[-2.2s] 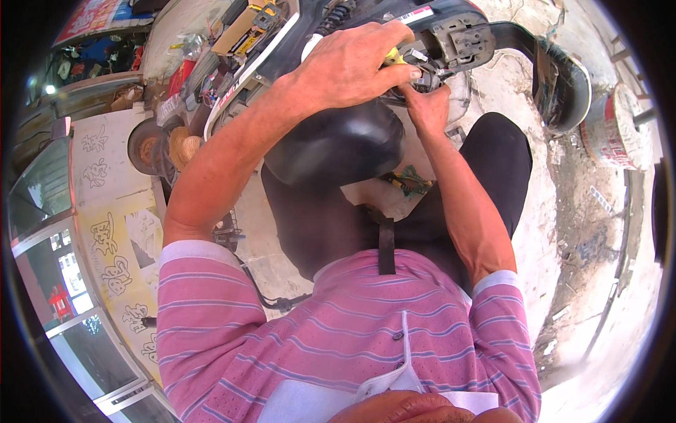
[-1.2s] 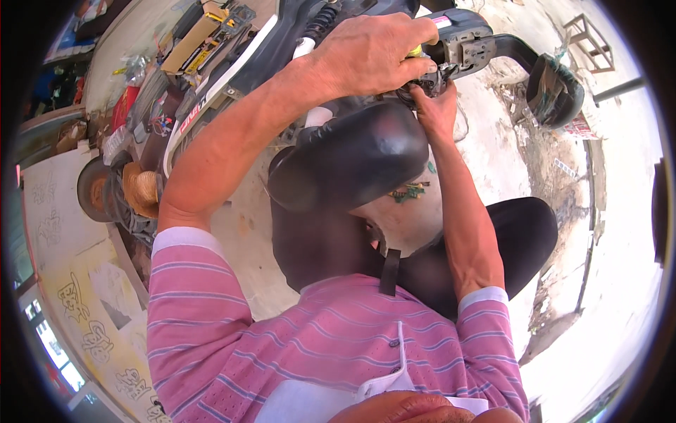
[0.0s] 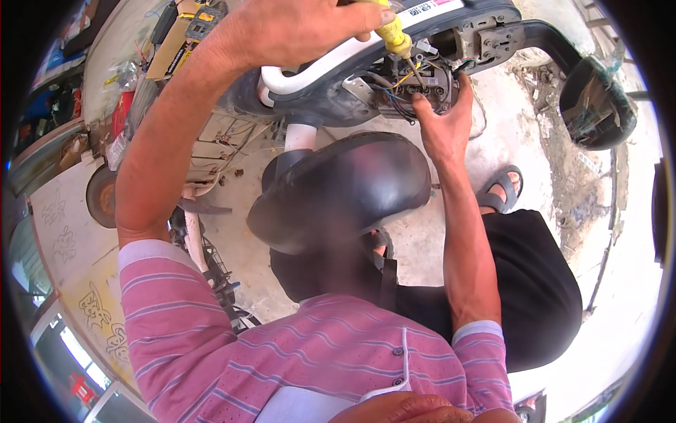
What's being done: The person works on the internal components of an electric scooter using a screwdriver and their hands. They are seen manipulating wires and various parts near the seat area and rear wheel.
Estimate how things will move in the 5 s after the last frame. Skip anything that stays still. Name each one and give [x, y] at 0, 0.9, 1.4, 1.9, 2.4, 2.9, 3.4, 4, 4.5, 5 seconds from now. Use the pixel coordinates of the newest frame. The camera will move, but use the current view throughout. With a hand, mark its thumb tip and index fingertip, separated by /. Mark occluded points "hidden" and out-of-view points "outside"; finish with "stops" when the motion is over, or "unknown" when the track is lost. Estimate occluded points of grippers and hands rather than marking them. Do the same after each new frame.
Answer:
yellow-handled screwdriver: [395, 38] [401, 44] [405, 44] [402, 46] [402, 46] [408, 48] [418, 46] [405, 28] [410, 56] [415, 55]
left hand: [388, 10]/outside [392, 19]/outside [423, 26]/[433, 0] [394, 21]/outside [400, 31]/outside [409, 44]/[430, 9] [469, 25]/outside [412, 33]/outside [380, 27]/outside [414, 41]/[425, 10]

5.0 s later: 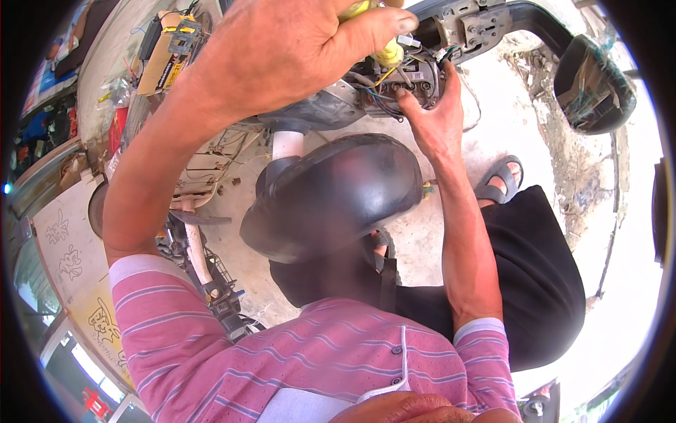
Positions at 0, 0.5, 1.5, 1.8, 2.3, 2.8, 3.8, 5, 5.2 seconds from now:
yellow-handled screwdriver: [387, 50] [387, 53] [386, 49] [387, 53] [392, 61] [348, 30] [358, 56] [228, 175] [232, 181]
left hand: [382, 34]/outside [376, 50]/[426, 6] [416, 70]/[450, 13] [371, 33]/outside [413, 53]/[435, 20] outside/[383, 3] [307, 4]/[394, 44] [167, 189]/[175, 183] [185, 182]/[199, 174]
right hand: [402, 92]/[448, 64] [400, 91]/[448, 63] [400, 93]/[445, 64] [400, 91]/[447, 64] [402, 91]/[448, 64] [402, 92]/[447, 64] [417, 99]/[444, 66] [419, 93]/[444, 61] [420, 93]/[439, 61]

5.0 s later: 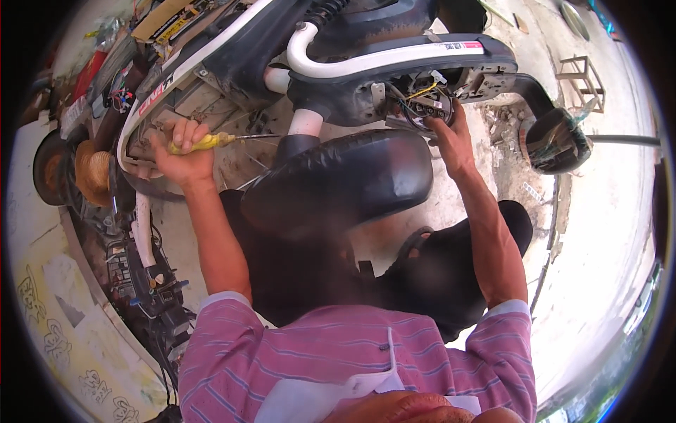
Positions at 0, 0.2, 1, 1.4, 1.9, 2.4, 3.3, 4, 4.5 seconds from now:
yellow-handled screwdriver: [217, 141] [211, 151] hidden hidden hidden [310, 190] stops
left hand: [150, 134]/[167, 127] [167, 135]/[186, 130] [288, 165]/[280, 164] [280, 164]/[273, 165] [226, 195]/[224, 193] [254, 189]/[252, 189] [271, 155]/[268, 152] [273, 151]/[270, 151] [263, 159]/[263, 155]
right hand: [431, 118]/[450, 100] [432, 118]/[448, 98] [447, 118]/[448, 96] [445, 109]/[447, 101] [443, 94]/[450, 95] [463, 126]/[474, 96] [477, 130]/[491, 113] [480, 126]/[492, 115] [476, 118]/[487, 110]

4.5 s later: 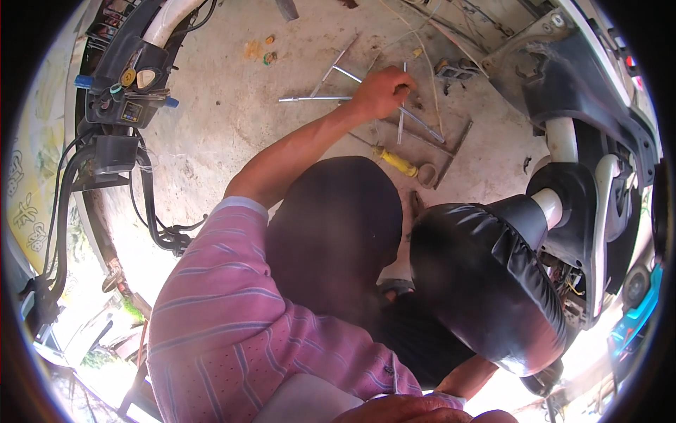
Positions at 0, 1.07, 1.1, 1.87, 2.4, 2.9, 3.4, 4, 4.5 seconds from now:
T-handle socket wrench: [387, 102] [341, 138] [341, 144] hidden outside outside hidden hidden hidden
left hand: [405, 89]/[409, 85] [381, 95]/[384, 87] [380, 90]/[384, 83] [594, 322]/[602, 320] [566, 343]/[571, 334] [569, 328]/[573, 321] [557, 343]/[561, 343] [564, 336]/[567, 332] [545, 284]/[551, 279]
right hand: [543, 301]/[547, 299] [556, 279]/[554, 278] [555, 279]/[554, 277] [556, 279]/[553, 270] [545, 287]/[547, 269] [547, 295]/[552, 274] [566, 360]/[582, 359] [554, 352]/[557, 350] [556, 349]/[554, 343]

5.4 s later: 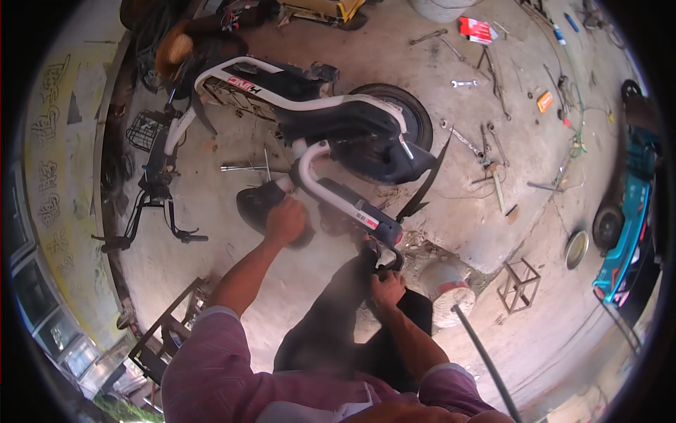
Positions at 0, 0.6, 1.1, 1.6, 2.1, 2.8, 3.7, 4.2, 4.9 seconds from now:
left hand: [301, 209]/[300, 207] [296, 183]/[295, 181] [286, 192]/[283, 192] [291, 185]/[289, 184] [279, 186]/[275, 186] [264, 196]/[262, 198] [285, 188]/[284, 187] [292, 189]/[291, 186] [290, 192]/[288, 192]
right hand: [379, 274]/[385, 272] [420, 226]/[415, 229] [452, 123]/[450, 124] [429, 113]/[425, 122] [425, 128]/[415, 142] [421, 142]/[415, 160] [424, 146]/[420, 157] [387, 88]/[388, 87] [318, 88]/[312, 85]

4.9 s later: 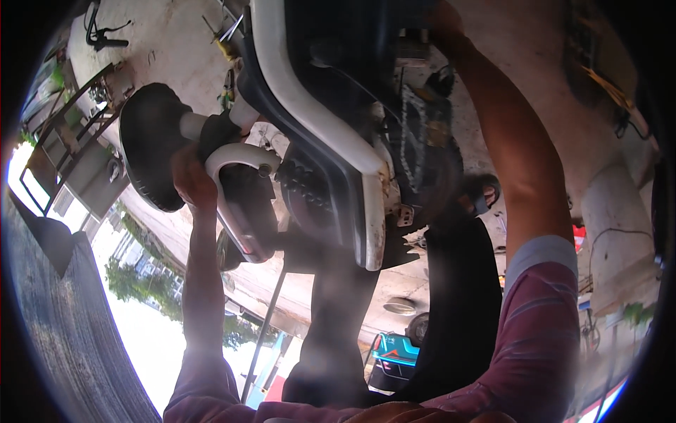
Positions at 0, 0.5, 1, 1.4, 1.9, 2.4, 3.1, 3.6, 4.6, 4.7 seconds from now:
left hand: [192, 157]/[193, 144] [198, 159]/[199, 147] [214, 151]/[210, 143] [236, 131]/[232, 128] [201, 133]/[203, 121] [225, 236]/[229, 236] [235, 270]/[239, 267] [237, 273]/[239, 273] [216, 287]/[218, 283] [208, 283]/[209, 279]
right hand: [419, 11]/outside [473, 84]/[469, 79] [451, 260]/[449, 254] [315, 331]/[319, 321] [359, 348]/[363, 342] [376, 360]/[373, 353] [381, 361]/[382, 351] [383, 356]/[384, 346] outside outside

